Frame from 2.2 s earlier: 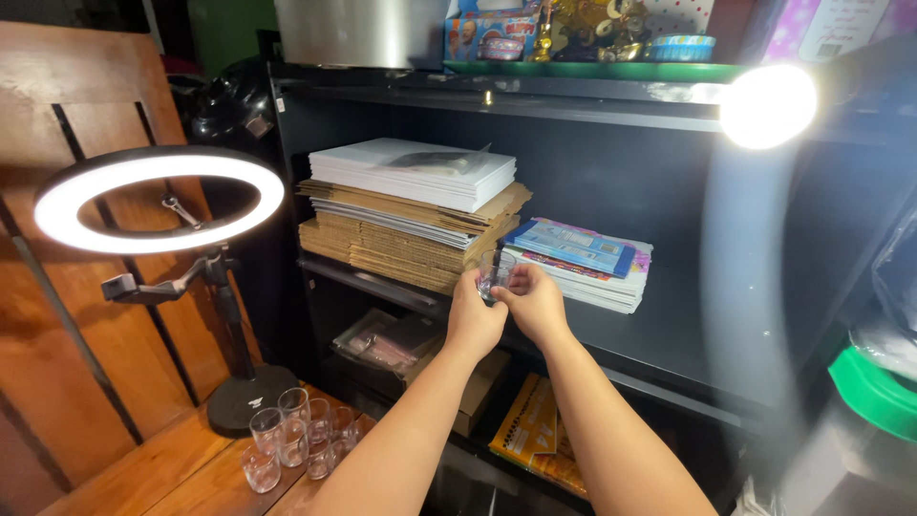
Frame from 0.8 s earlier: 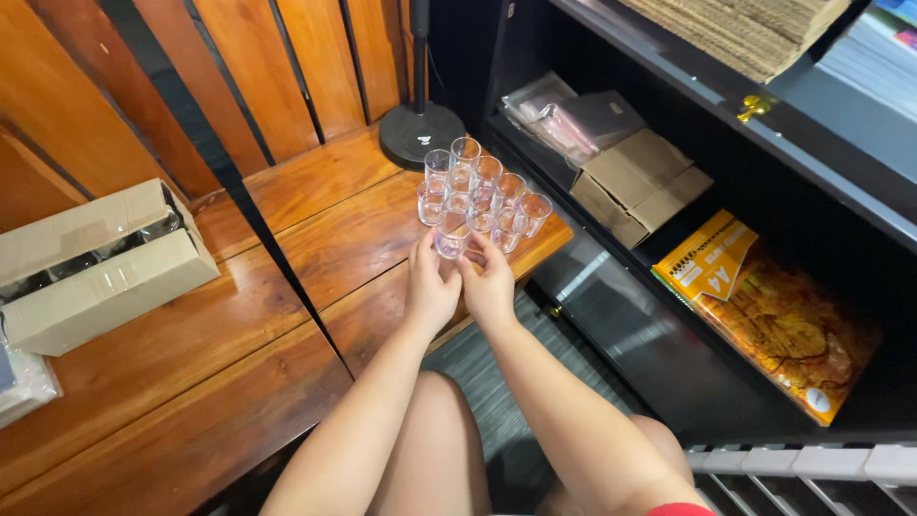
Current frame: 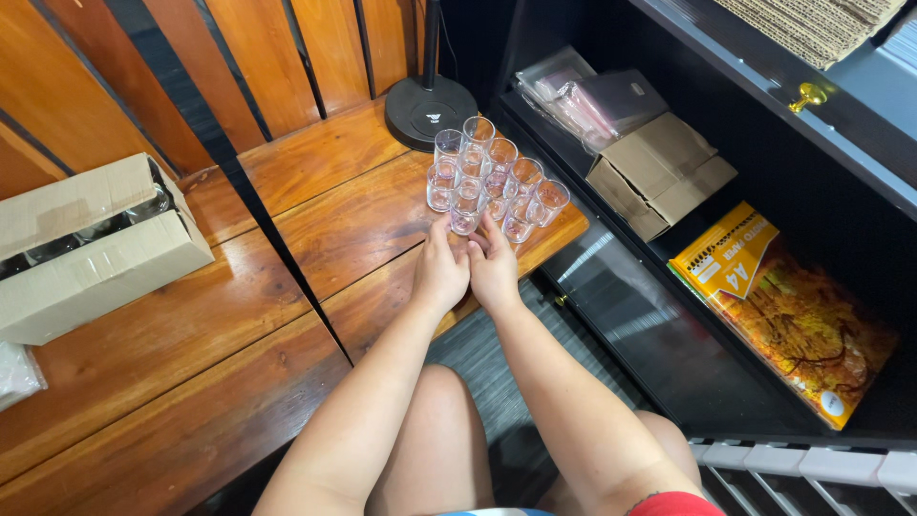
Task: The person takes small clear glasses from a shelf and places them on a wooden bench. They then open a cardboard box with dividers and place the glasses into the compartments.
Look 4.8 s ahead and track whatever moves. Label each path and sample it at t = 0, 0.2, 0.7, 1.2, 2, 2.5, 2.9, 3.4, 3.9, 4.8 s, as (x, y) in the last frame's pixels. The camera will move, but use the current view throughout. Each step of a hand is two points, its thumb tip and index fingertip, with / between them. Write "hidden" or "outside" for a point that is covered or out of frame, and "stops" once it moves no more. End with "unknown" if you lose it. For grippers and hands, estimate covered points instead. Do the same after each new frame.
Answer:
cardboard box with dividers: (659, 175) (659, 175) (659, 175) (659, 175) (659, 175) (659, 175) (659, 175) (659, 175) (655, 176) (661, 193)
left hand: (465, 253)/(449, 217) (465, 251)/(449, 217) (464, 254)/(450, 215) (460, 255)/(450, 217) (470, 252)/(476, 243) (456, 245)/(458, 238) (604, 245)/(611, 226) (597, 195)/(582, 151) (608, 196)/(596, 157) (614, 269)/(585, 205)
right hand: (471, 243)/(487, 208) (470, 245)/(487, 209) (470, 248)/(488, 211) (473, 250)/(482, 224) (458, 273)/(460, 266) (469, 289)/(462, 277) (620, 257)/(633, 241) (639, 247)/(672, 236) (637, 251)/(667, 236) (669, 305)/(701, 287)

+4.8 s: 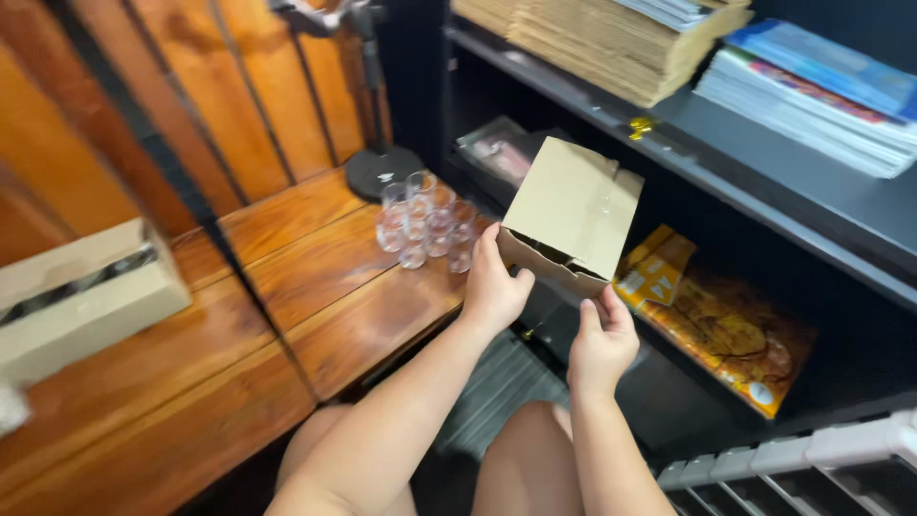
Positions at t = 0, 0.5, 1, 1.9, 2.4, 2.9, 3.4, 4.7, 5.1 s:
cardboard box with dividers: (570, 215) (419, 241) (287, 299) (299, 291) (303, 299) (309, 294) (319, 300) stops
left hand: (524, 272)/(497, 224) (399, 334)/(346, 293) (283, 378)/(225, 359) (247, 342)/(236, 318) (234, 330)/(234, 297) (228, 253)/(228, 258) (240, 280)/(239, 291) (276, 286)/(267, 277) (275, 288)/(265, 277)
right hand: (584, 303)/(608, 285) (473, 325)/(488, 297) (354, 370)/(362, 336) (371, 313)/(373, 291) (351, 299)/(361, 273) (359, 313)/(370, 268) (359, 317)/(367, 276) (345, 341)/(315, 304) (355, 341)/(344, 331)

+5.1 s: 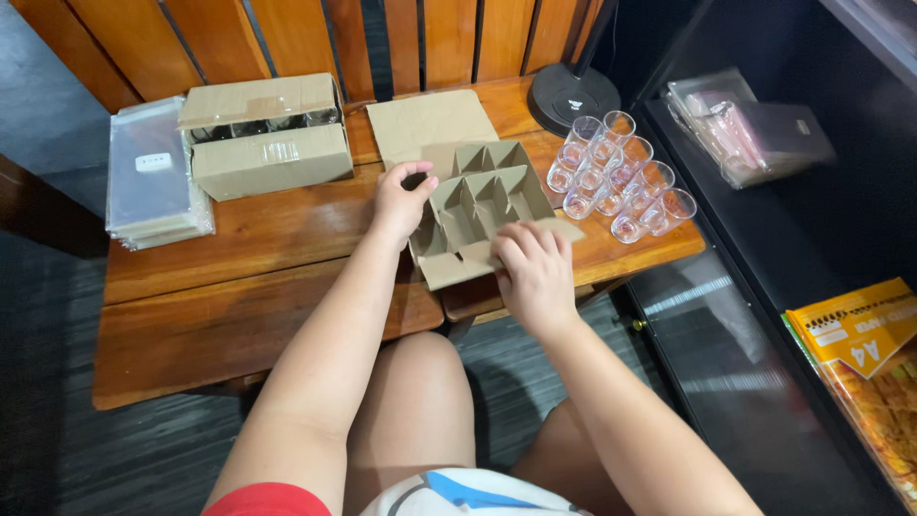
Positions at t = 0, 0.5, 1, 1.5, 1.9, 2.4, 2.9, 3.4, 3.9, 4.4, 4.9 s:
small clear glass: (632, 218) (632, 218) (632, 218) (632, 218) (632, 218) (634, 211) (638, 219) (599, 187) (552, 199) (545, 211) (541, 214)
left hand: (435, 183)/(428, 169) (434, 179)/(426, 166) (438, 177)/(429, 166) (460, 147)/(448, 130) (624, 234)/(618, 213) (625, 238)/(616, 207) (623, 245)/(619, 208) (573, 227)/(575, 175) (541, 237)/(531, 190) (548, 253)/(521, 207) (548, 253)/(524, 201)
right hand: (500, 268)/(498, 255) (507, 351)/(509, 313) (533, 376)/(515, 352) (514, 380)/(533, 343) (646, 240)/(667, 225) (620, 229)/(650, 220) (627, 235)/(653, 226) (585, 207)/(614, 190) (549, 219)/(568, 199) (541, 230)/(557, 212) (544, 229)/(562, 202)

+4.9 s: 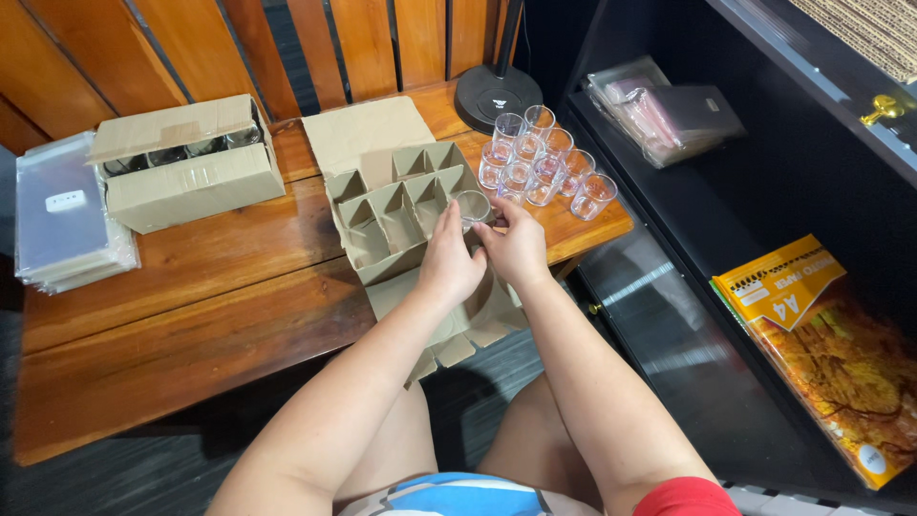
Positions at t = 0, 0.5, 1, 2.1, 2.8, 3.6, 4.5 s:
small clear glass: (592, 198) (592, 198) (592, 198) (592, 198) (598, 200) (604, 209) (491, 233)
left hand: (482, 250)/(453, 202) (470, 258)/(443, 213) (481, 268)/(447, 220) (478, 260)/(440, 225) (597, 234)/(587, 213) (588, 244)/(582, 205) (439, 247)/(441, 230)
right hand: (477, 227)/(491, 199) (490, 229)/(457, 185) (468, 223)/(448, 195) (540, 221)/(534, 201) (596, 226)/(621, 210) (583, 226)/(614, 202) (488, 258)/(501, 214)

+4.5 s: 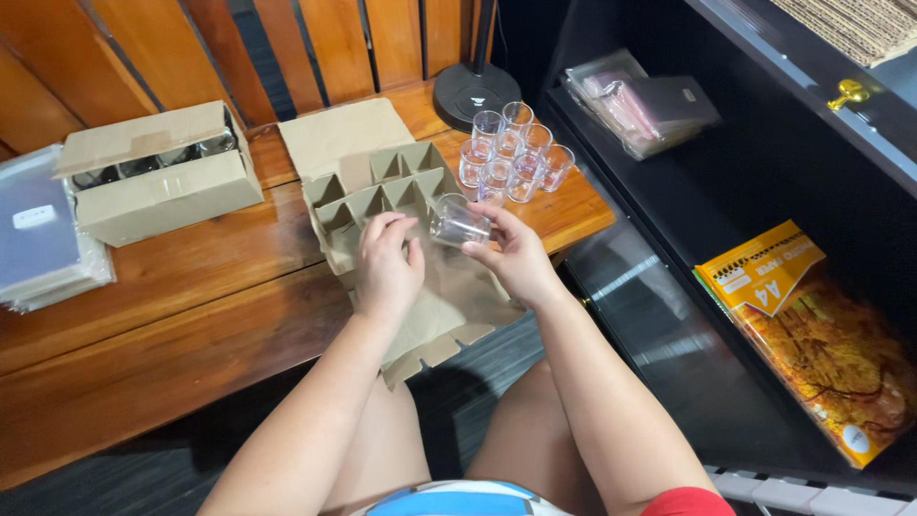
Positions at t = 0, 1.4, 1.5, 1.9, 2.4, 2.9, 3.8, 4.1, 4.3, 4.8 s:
small clear glass: (463, 224) (422, 227) stops
left hand: (413, 240)/(415, 222) (410, 242)/(406, 230) (410, 238)/(407, 225) (435, 239)/(427, 200) (429, 245)/(427, 202) (411, 193)/(413, 173) (372, 167)/(403, 147) (365, 193)/(398, 168) (376, 190)/(394, 178) (380, 186)/(396, 181)
right hand: (462, 249)/(473, 204) (427, 244)/(415, 209) (430, 245)/(410, 211) (458, 232)/(438, 189) (462, 232)/(437, 202) (457, 235)/(430, 197) (429, 259)/(413, 223) (430, 258)/(412, 224) (422, 260)/(398, 237) (416, 260)/(400, 237)

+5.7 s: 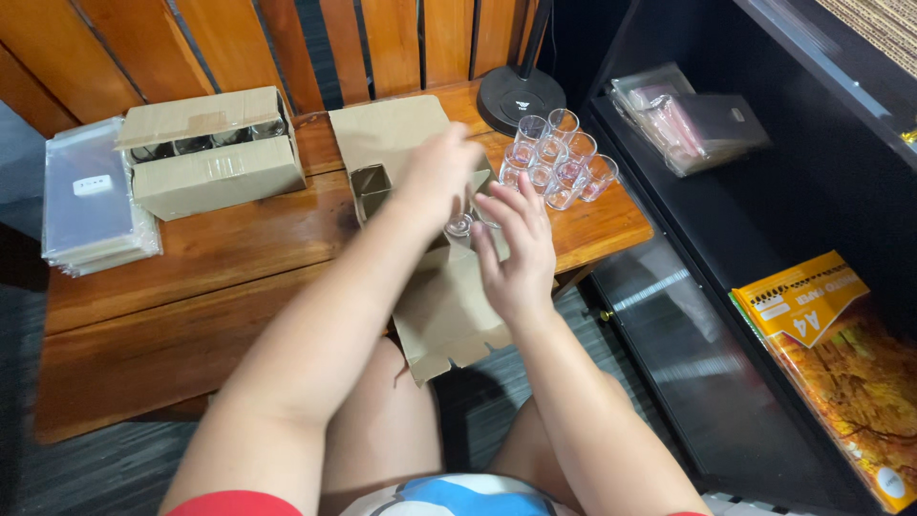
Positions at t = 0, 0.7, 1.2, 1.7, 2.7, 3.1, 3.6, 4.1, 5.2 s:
small clear glass: (537, 182) (537, 182) (543, 187) (540, 176) (538, 169) (434, 208) (413, 226) (414, 232) (429, 236)
left hand: (434, 180)/(455, 170) (555, 244)/(547, 235) (551, 213)/(541, 194) (557, 200)/(505, 173) (520, 203)/(524, 150) (415, 218)/(429, 183) (402, 230)/(418, 199) (399, 231)/(409, 217) (441, 263)/(431, 213)
right hand: (473, 226)/(477, 197) (575, 262)/(550, 253) (563, 230)/(566, 209) (550, 194)/(549, 187) (522, 189)/(560, 155) (436, 217)/(460, 186) (423, 232)/(447, 198) (420, 250)/(429, 209) (460, 302)/(466, 275)

